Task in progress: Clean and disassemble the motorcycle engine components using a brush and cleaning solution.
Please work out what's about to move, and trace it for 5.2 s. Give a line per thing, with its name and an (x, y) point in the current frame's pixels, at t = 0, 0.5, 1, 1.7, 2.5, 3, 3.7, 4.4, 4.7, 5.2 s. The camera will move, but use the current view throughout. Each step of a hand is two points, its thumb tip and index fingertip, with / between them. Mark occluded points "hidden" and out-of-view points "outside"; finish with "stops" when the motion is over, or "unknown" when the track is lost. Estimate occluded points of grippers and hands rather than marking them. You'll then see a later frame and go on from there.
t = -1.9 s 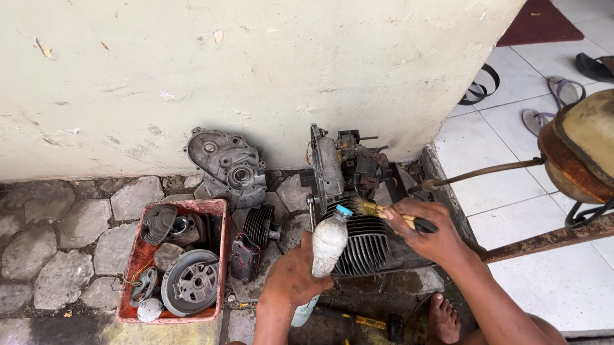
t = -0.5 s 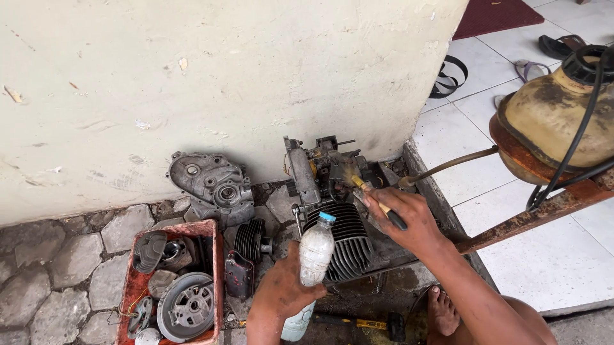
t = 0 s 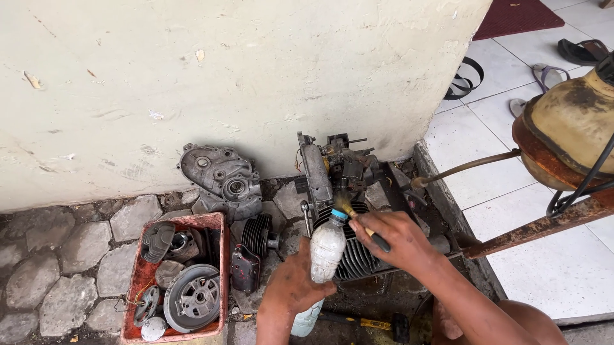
paintbrush with black-tipped wooden handle: (362, 223) (379, 202) (382, 216) (383, 216) (396, 224) (409, 223) (413, 231) (411, 272) (409, 272) (408, 266)
left hand: (338, 285)/(302, 234) (338, 286)/(302, 235) (339, 285)/(303, 235) (337, 285)/(304, 235) (339, 285)/(306, 237) (336, 287)/(314, 251) (333, 287)/(300, 241) (328, 287)/(307, 252) (328, 287)/(301, 244) (331, 290)/(295, 239)
right hand: (359, 231)/(354, 217) (374, 210)/(370, 196) (378, 215)/(374, 215) (382, 211)/(378, 209) (386, 234)/(380, 219) (403, 224)/(396, 224) (407, 234)/(398, 227) (405, 275)/(397, 276) (410, 274)/(408, 285) (405, 272)/(399, 263)

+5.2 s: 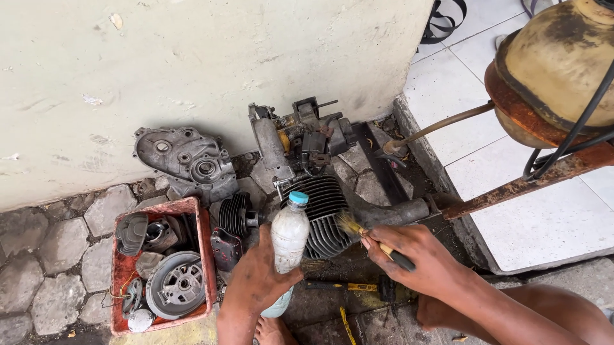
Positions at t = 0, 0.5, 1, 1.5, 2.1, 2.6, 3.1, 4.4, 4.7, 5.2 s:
clear plastic bottle with blue cap: (285, 252) (289, 254) (293, 251) (295, 249) (294, 248) (293, 241) (296, 232) (294, 248) stops
paintbrush with black-tipped wooden handle: (376, 242) (373, 235) (361, 225) (355, 223) (349, 222) (345, 223) (346, 223) (347, 228) (356, 218) (361, 222)
left hand: (302, 272)/(262, 223) (304, 270)/(275, 237) (305, 271)/(274, 235) (309, 266)/(271, 220) (307, 266)/(271, 219) (304, 265)/(271, 222) (307, 259)/(278, 222) (306, 265)/(272, 222) stops
right hand: (373, 249)/(366, 240) (369, 234)/(360, 233) (350, 233)/(342, 220) (347, 232)/(344, 212) (342, 232)/(337, 212) (333, 229)/(330, 219) (334, 227)/(330, 218) (338, 236)/(330, 219) (352, 230)/(342, 212) (353, 227)/(350, 220)

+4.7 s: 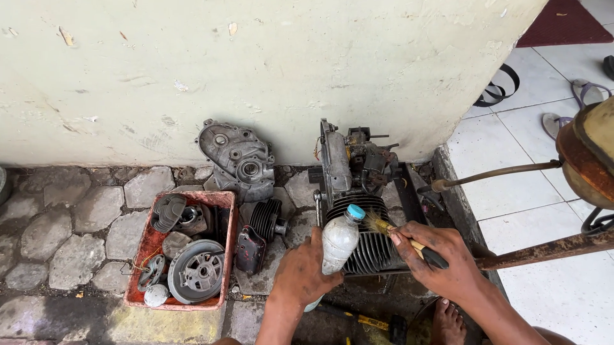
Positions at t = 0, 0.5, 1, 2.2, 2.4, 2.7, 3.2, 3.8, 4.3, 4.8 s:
paintbrush with black-tipped wooden handle: (406, 239) (407, 245) (413, 251) (413, 256) (413, 263) (412, 257) (422, 240) (420, 246) (411, 231) (416, 224)
right hand: (400, 249)/(393, 230) (399, 248)/(395, 241) (406, 254)/(397, 248) (406, 256)/(397, 255) (401, 263)/(397, 249) (401, 257)/(400, 241) (413, 238)/(412, 250) (412, 250)/(411, 233) (407, 231)/(404, 220) (408, 231)/(409, 217)

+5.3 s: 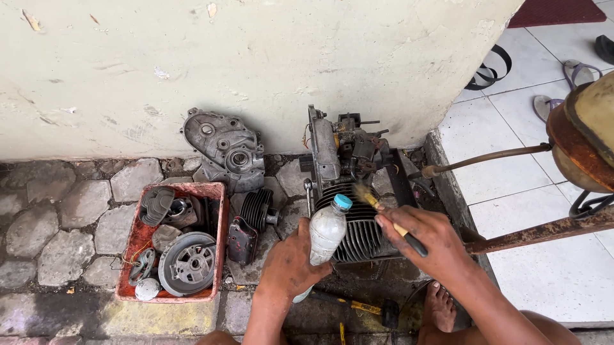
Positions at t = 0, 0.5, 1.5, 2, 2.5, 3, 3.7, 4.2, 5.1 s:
clear plastic bottle with blue cap: (321, 246) (323, 247) (322, 246) (323, 247) (323, 246) (313, 256) (303, 276) (306, 274) (307, 253)
paintbrush with black-tipped wooden handle: (390, 220) (388, 217) (394, 211) (396, 212) (407, 213) (399, 212) (393, 213) (380, 215) (397, 211)
left hand: (332, 266)/(304, 218) (332, 266)/(303, 216) (332, 267)/(306, 224) (331, 266)/(305, 223) (333, 266)/(305, 217) (328, 271)/(299, 219) (326, 268)/(292, 228) (324, 271)/(300, 225) (321, 268)/(290, 215)
right hand: (387, 228)/(379, 216) (384, 229)/(375, 214) (391, 217)/(385, 203) (389, 221)/(387, 205) (400, 221)/(397, 208) (394, 224)/(385, 206) (386, 224)/(377, 207) (374, 230)/(367, 209) (392, 220)/(385, 206)

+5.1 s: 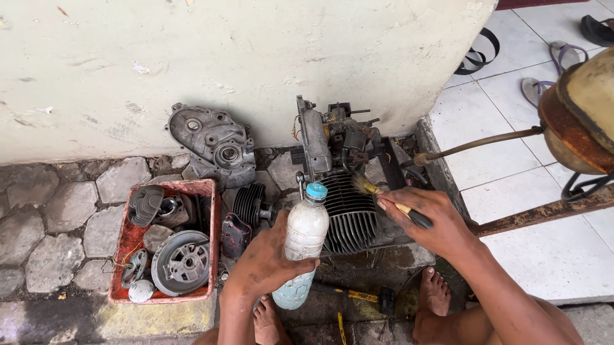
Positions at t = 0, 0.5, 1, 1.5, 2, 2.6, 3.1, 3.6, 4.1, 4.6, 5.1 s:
paintbrush with black-tipped wooden handle: (392, 201) (401, 211) (396, 213) (395, 211) (402, 204) (414, 205) (417, 203) (418, 198) (419, 185) (393, 184) (386, 192)
left hand: (317, 260)/(284, 208) (318, 263)/(290, 210) (315, 267)/(297, 224) (312, 271)/(288, 214) (310, 274)/(286, 217) (312, 271)/(287, 216) (314, 271)/(290, 215) (314, 272)/(291, 216) (318, 272)/(292, 216) (318, 271)/(300, 233) (318, 271)/(299, 231)
right hand: (388, 210)/(380, 196) (395, 219)/(386, 206) (391, 222)/(384, 210) (392, 217)/(386, 205) (397, 209)/(393, 200) (409, 211)/(404, 199) (412, 207)/(406, 200) (410, 195)/(405, 202) (413, 180)/(409, 185) (388, 188)/(384, 179) (384, 199)/(373, 188)

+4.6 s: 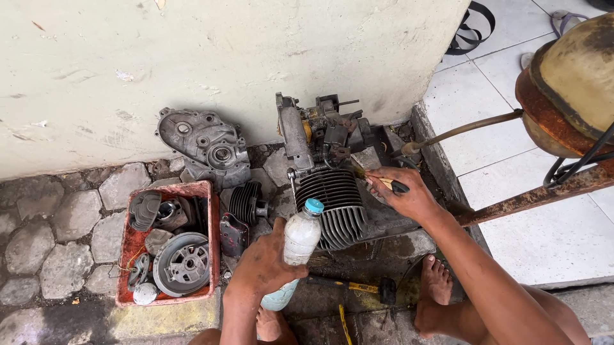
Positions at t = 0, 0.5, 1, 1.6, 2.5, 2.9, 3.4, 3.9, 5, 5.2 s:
clear plastic bottle with blue cap: (295, 254) (295, 255) (330, 272) (400, 240) (390, 251) (370, 262) (304, 242) (303, 238) (310, 237) (311, 239)
paintbrush with black-tipped wooden handle: (378, 178) (373, 187) (373, 185) (388, 181) (390, 174) (380, 177) (377, 177) (378, 177) (377, 181) (376, 183)
left hand: (306, 272)/(287, 235) (306, 272)/(286, 234) (345, 273)/(348, 233) (396, 221)/(385, 204) (398, 242)/(369, 201) (388, 280)/(362, 240) (325, 258)/(297, 216) (322, 251)/(291, 217) (328, 252)/(295, 218) (329, 252)/(296, 215)
right hand: (374, 183)/(369, 175) (371, 195)/(360, 184) (370, 195)/(359, 182) (381, 194)/(375, 175) (384, 178)/(377, 168) (371, 181)/(363, 170) (371, 184)/(363, 173) (372, 184)/(363, 174) (367, 189)/(358, 177) (370, 191)/(360, 181)

